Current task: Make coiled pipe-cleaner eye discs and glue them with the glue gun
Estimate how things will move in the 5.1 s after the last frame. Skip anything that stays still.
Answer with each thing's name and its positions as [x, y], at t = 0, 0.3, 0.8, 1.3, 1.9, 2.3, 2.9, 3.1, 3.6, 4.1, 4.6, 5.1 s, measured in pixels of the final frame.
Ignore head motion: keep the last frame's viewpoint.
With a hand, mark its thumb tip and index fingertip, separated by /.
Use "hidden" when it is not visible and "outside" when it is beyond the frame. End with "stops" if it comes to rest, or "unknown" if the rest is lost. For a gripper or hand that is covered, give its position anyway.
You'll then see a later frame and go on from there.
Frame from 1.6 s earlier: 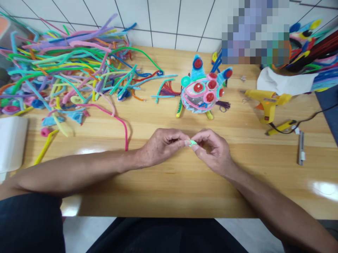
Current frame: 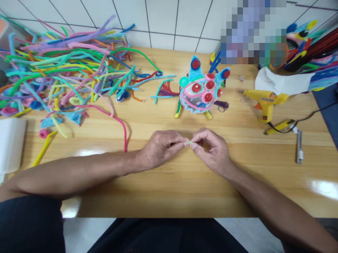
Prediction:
left hand: [188, 145]/[191, 145] [188, 145]/[190, 145] [187, 144]/[190, 145] [187, 144]/[190, 145] [187, 144]/[190, 145] [187, 143]/[190, 145] [188, 140]/[189, 143] [188, 139]/[189, 142] [187, 142]/[188, 145] [188, 141]/[188, 145] [187, 138]/[185, 136] [186, 138]/[186, 139]

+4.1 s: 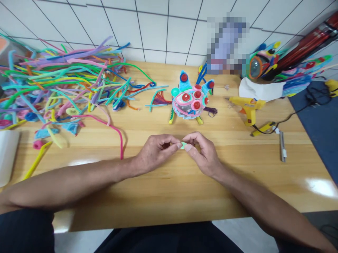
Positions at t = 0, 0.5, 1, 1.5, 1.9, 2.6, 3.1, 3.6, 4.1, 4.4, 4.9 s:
left hand: [181, 145]/[182, 149] [180, 142]/[179, 141] [179, 142]/[179, 144] [179, 144]/[177, 147] [179, 143]/[175, 147] [177, 145]/[176, 149] [178, 148]/[182, 150] [180, 146]/[177, 152] [181, 144]/[175, 148] [181, 143]/[178, 146] [180, 143]/[178, 145]

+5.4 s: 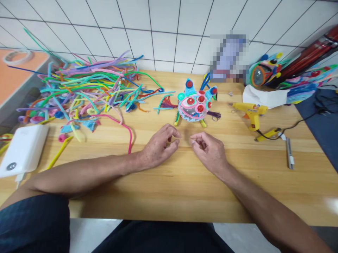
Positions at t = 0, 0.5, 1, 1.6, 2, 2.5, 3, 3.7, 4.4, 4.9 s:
light green coiled pipe-cleaner disc: [179, 145] [173, 148] [180, 149] [188, 143] [186, 141] [185, 142] stops
left hand: [177, 141]/[178, 140] [181, 134]/[180, 134] [181, 130]/[178, 135] [189, 141]/[182, 143] [188, 142]/[183, 143] [187, 141]/[182, 143] [184, 145]/[181, 147] [183, 139]/[182, 140] [183, 140]/[183, 140] [184, 141]/[182, 144]
right hand: [193, 141]/[191, 141] [179, 153]/[181, 145] [182, 147]/[183, 150] [189, 142]/[190, 146] [191, 147]/[187, 145] [187, 143]/[186, 143] [188, 144]/[187, 148] [189, 143]/[188, 145] stops

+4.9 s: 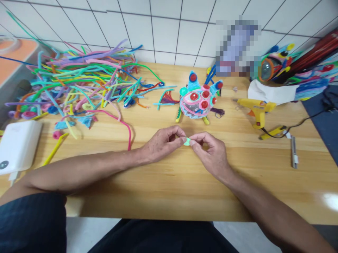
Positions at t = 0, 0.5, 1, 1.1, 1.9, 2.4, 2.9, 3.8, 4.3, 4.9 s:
left hand: [186, 140]/[184, 142] [181, 152]/[182, 150] [185, 164]/[183, 149] [184, 162]/[185, 145] [181, 150]/[183, 143] [186, 157]/[188, 144] [183, 121]/[181, 125] [153, 174]/[152, 151] [187, 170]/[187, 145] [191, 170]/[191, 145]
right hand: [192, 141]/[190, 142] [193, 139]/[192, 141] [196, 137]/[192, 140] [195, 138]/[192, 140] [193, 143]/[188, 140] [193, 142]/[188, 140] [193, 143]/[188, 136] [200, 154]/[197, 153] [199, 145]/[194, 146] [198, 145]/[193, 147]

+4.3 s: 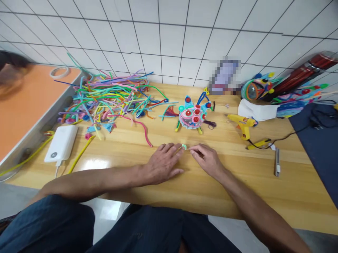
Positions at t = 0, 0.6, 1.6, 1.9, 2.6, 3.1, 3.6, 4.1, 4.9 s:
short orange pipe cleaner: [151, 117] [151, 117] [151, 117] [151, 117] [151, 117] [152, 117] [184, 146] [191, 149] [191, 152]
left hand: [182, 170]/[183, 150] [185, 171]/[187, 150] [185, 187]/[188, 174] [185, 188]/[187, 181] [184, 166]/[179, 163] [149, 116]/[150, 118] [184, 141]/[180, 141] [190, 152]/[187, 152] [189, 153]/[186, 153]
right hand: [192, 150]/[189, 151] [192, 150]/[188, 151] [187, 162]/[188, 167] [188, 166]/[186, 167] [199, 146]/[202, 151] [198, 147]/[196, 149] [191, 154]/[192, 145] [196, 149]/[194, 151] [194, 151]/[193, 153]

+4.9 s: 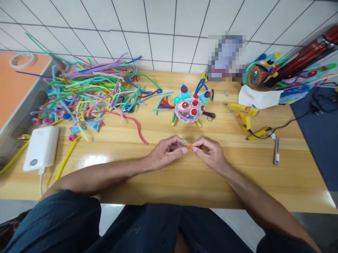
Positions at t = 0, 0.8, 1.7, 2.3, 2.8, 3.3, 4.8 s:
short orange pipe cleaner: [190, 148] [194, 149] [182, 142] [194, 151] [187, 153] [192, 153] [189, 160]
left hand: [187, 151]/[184, 150] [186, 150]/[181, 152] [176, 141]/[174, 142] [181, 152]/[179, 150] [183, 155]/[180, 155] [184, 154]/[180, 157] [181, 150]/[179, 152]
right hand: [193, 147]/[192, 149] [206, 133]/[205, 138] [189, 144]/[188, 144] [189, 154]/[191, 150] [192, 142]/[196, 147] [187, 148]/[186, 149] [185, 152]/[186, 153]

